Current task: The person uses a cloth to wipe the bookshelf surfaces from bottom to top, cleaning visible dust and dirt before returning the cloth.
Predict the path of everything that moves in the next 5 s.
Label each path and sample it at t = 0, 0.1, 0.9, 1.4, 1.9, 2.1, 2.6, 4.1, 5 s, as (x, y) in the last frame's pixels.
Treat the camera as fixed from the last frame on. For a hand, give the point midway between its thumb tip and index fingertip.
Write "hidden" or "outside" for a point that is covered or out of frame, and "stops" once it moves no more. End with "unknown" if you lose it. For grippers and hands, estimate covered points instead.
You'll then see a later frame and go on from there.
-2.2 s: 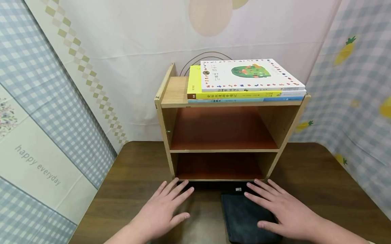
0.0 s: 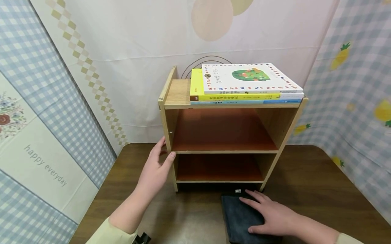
dark blue-gray cloth: (249, 220) (249, 220) (249, 220) (249, 219) (248, 219) (248, 219) (247, 219) (252, 209) (262, 203)
right hand: (245, 211) (243, 212) (239, 219) (238, 219) (237, 220) (237, 222) (237, 222) (246, 208) (257, 199)

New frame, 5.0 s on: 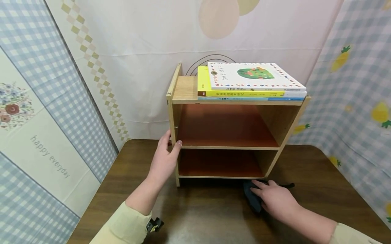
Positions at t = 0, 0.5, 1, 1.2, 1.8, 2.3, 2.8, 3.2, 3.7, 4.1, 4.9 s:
dark blue-gray cloth: (262, 199) (263, 199) (261, 200) (261, 201) (260, 203) (260, 203) (258, 202) (255, 201) (249, 200) (243, 200) (231, 200)
right hand: (258, 195) (260, 194) (256, 194) (255, 195) (254, 194) (254, 193) (252, 192) (249, 191) (242, 191) (237, 191) (225, 191)

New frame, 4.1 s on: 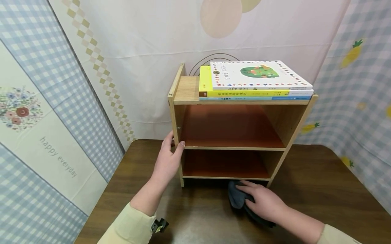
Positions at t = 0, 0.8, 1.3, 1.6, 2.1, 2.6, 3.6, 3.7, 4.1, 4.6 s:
dark blue-gray cloth: (247, 202) (236, 201) (227, 200) (221, 200) (212, 199) (205, 198) (196, 197) (196, 197) stops
right hand: (242, 193) (229, 192) (222, 192) (216, 191) (208, 191) (201, 190) (193, 187) (192, 186) stops

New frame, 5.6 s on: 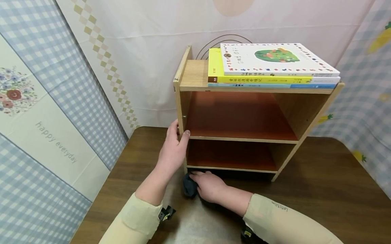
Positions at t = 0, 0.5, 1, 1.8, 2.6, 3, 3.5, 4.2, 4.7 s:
dark blue-gray cloth: (197, 190) (199, 189) (202, 189) (215, 194) (242, 200) (258, 203) (274, 206) (292, 208) (296, 199)
right hand: (195, 181) (196, 181) (199, 182) (210, 191) (237, 196) (253, 198) (271, 201) (290, 203) (293, 193)

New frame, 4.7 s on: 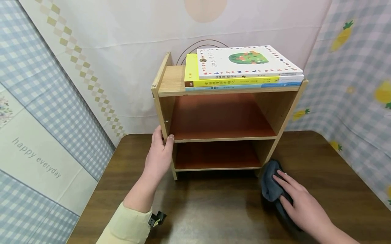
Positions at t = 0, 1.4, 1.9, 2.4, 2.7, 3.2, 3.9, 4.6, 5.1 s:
dark blue-gray cloth: (279, 191) (269, 189) (267, 192) stops
right hand: (276, 186) (264, 184) (263, 188) (262, 189) (262, 189) (263, 190) (265, 187) (265, 188) (267, 191)

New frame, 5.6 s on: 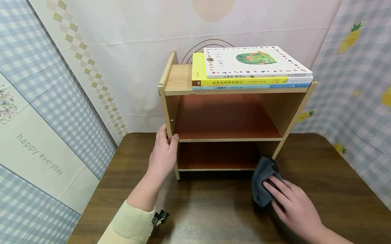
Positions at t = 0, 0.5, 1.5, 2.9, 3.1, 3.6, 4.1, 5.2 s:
dark blue-gray cloth: (269, 184) (259, 176) (255, 174) (243, 172) (242, 172) (238, 171) (234, 171) (220, 170)
right hand: (268, 191) (257, 182) (253, 177) (241, 178) (241, 177) (235, 175) (232, 177) (216, 178)

